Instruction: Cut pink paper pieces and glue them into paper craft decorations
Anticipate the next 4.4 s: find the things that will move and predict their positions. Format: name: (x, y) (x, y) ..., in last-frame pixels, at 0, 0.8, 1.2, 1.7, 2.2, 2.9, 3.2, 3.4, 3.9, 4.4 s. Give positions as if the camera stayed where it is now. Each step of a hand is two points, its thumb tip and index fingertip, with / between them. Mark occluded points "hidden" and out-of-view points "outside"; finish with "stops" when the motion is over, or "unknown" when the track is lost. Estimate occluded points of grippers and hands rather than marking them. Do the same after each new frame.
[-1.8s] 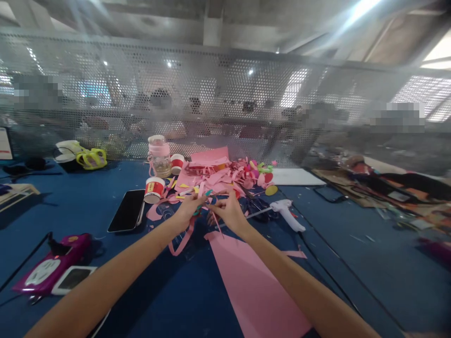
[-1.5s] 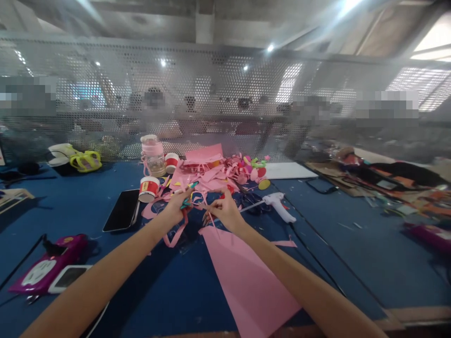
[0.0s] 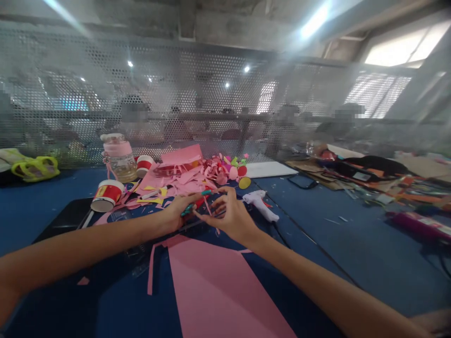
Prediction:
white hot glue gun: (259, 202) (258, 193) (259, 170) (245, 193) (249, 195) (237, 207) stops
thin rolled pink paper stick: (210, 213) (202, 215) (200, 215) (202, 215) (199, 219) (199, 215) stops
left hand: (203, 193)/(198, 198) (201, 196)/(194, 202) (199, 194)/(193, 201) (198, 193)/(195, 197) (205, 210)/(204, 203) (203, 204)/(203, 204) stops
right hand: (204, 214)/(216, 192) (258, 197)/(270, 195) (247, 176)/(253, 175) (230, 197)/(229, 202) (232, 198)/(231, 205) (222, 210)/(224, 213) stops

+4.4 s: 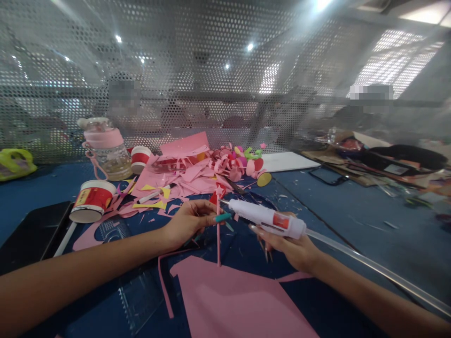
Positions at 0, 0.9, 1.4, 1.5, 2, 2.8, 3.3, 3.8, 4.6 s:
white hot glue gun: (266, 219) (266, 218) (265, 219) (266, 219) (260, 204) (264, 210) stops
thin rolled pink paper stick: (218, 231) (218, 230) (218, 230) (218, 230) (215, 222) (216, 211) (234, 199) (231, 201) (221, 212)
long pink paper strip: (162, 280) (162, 280) (162, 280) (162, 280) (162, 280) (162, 280) (157, 262) (166, 256) (151, 261)
left hand: (223, 217)/(220, 213) (223, 217)/(220, 213) (224, 215)/(218, 215) (223, 216)/(218, 215) (217, 205)/(214, 206) (219, 206)/(214, 200) (177, 175)/(190, 191) (202, 185)/(194, 205) (203, 199)/(202, 210)
right hand: (253, 229)/(254, 231) (253, 229)/(255, 232) (252, 230)/(256, 233) (253, 230)/(258, 235) (254, 218)/(273, 210) (214, 226)/(221, 245) (229, 210)/(228, 228) (226, 211)/(227, 231) (218, 223)/(223, 241)

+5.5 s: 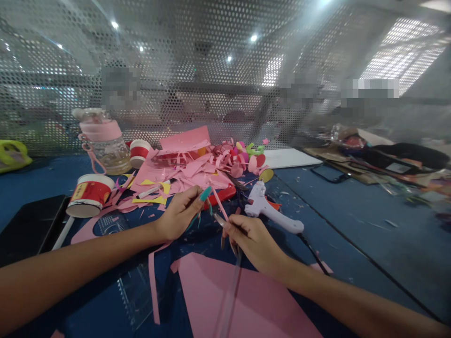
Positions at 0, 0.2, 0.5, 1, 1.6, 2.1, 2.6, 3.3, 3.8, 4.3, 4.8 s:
long pink paper strip: (151, 257) (151, 257) (151, 258) (172, 256) stops
left hand: (206, 195)/(203, 207) (206, 196)/(204, 207) (204, 195)/(203, 206) (208, 193)/(199, 207) (205, 191)/(206, 207) (205, 191)/(205, 207) (205, 192)/(206, 207) (206, 197)/(214, 188) (205, 197)/(215, 193) (204, 198)/(217, 194) (181, 189)/(192, 175)

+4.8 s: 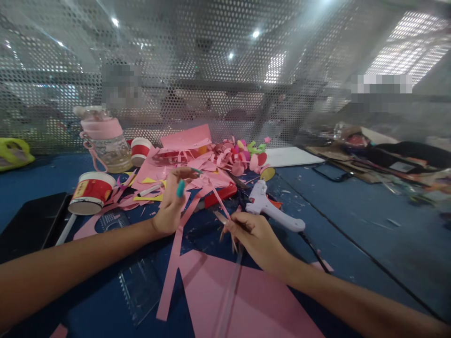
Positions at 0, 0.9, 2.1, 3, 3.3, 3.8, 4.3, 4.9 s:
thin rolled pink paper stick: (222, 205) (224, 203) (218, 211) (236, 203) (237, 203) (236, 204) (230, 211) (224, 211)
long pink paper strip: (175, 252) (176, 251) (176, 252) (180, 241) (179, 236) (221, 181) (226, 190) (241, 203)
left hand: (182, 187)/(193, 173) (194, 180)/(197, 177) (213, 190)/(213, 189) (207, 193)/(202, 164) (208, 187)/(213, 166) (210, 187)/(220, 170) (233, 201)/(232, 178) (233, 213)/(235, 181)
right hand: (222, 217)/(224, 237) (225, 214)/(224, 234) (218, 223)/(223, 242) (230, 217)/(224, 228) (232, 215)/(227, 217) (229, 219)/(222, 225) (225, 219)/(225, 229) (215, 227)/(213, 234)

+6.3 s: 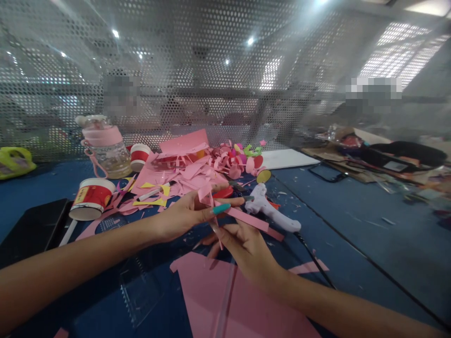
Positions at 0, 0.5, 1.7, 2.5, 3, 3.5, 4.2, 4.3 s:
white hot glue gun: (266, 207) (266, 207) (266, 207) (266, 207) (260, 203) (272, 182) (259, 202) (255, 204)
thin rolled pink paper stick: (215, 217) (216, 218) (211, 214) (206, 211) stops
long pink paper strip: (248, 219) (248, 225) (267, 206) (245, 227) (235, 207) (248, 202) (244, 211) (244, 214)
right hand: (214, 226)/(206, 243) (216, 224)/(207, 243) (237, 205)/(233, 210) (246, 231)/(232, 212) (276, 220)/(274, 207) (280, 190)/(279, 185) (250, 212)/(255, 217) (247, 215)/(251, 221)

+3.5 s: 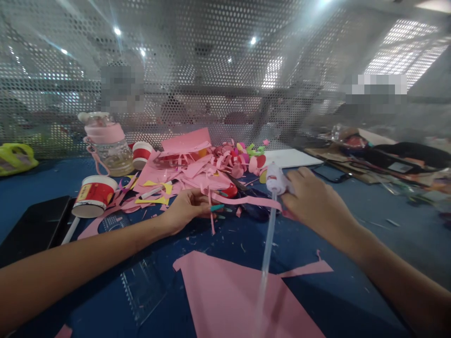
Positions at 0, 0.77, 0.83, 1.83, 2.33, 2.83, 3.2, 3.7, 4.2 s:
white hot glue gun: (277, 181) (265, 202) (260, 204) (254, 208) (254, 208) (255, 208) (256, 208) (254, 209) (262, 204)
long pink paper strip: (254, 201) (249, 211) (249, 213) (226, 190) (225, 190) (226, 191) (226, 190) (225, 190) (243, 210)
left hand: (218, 209)/(216, 199) (220, 212)/(221, 195) (220, 212)/(221, 195) stops
right hand: (286, 189)/(285, 185) (256, 212)/(260, 217) (253, 215)/(256, 220) (247, 220)/(243, 211) unknown

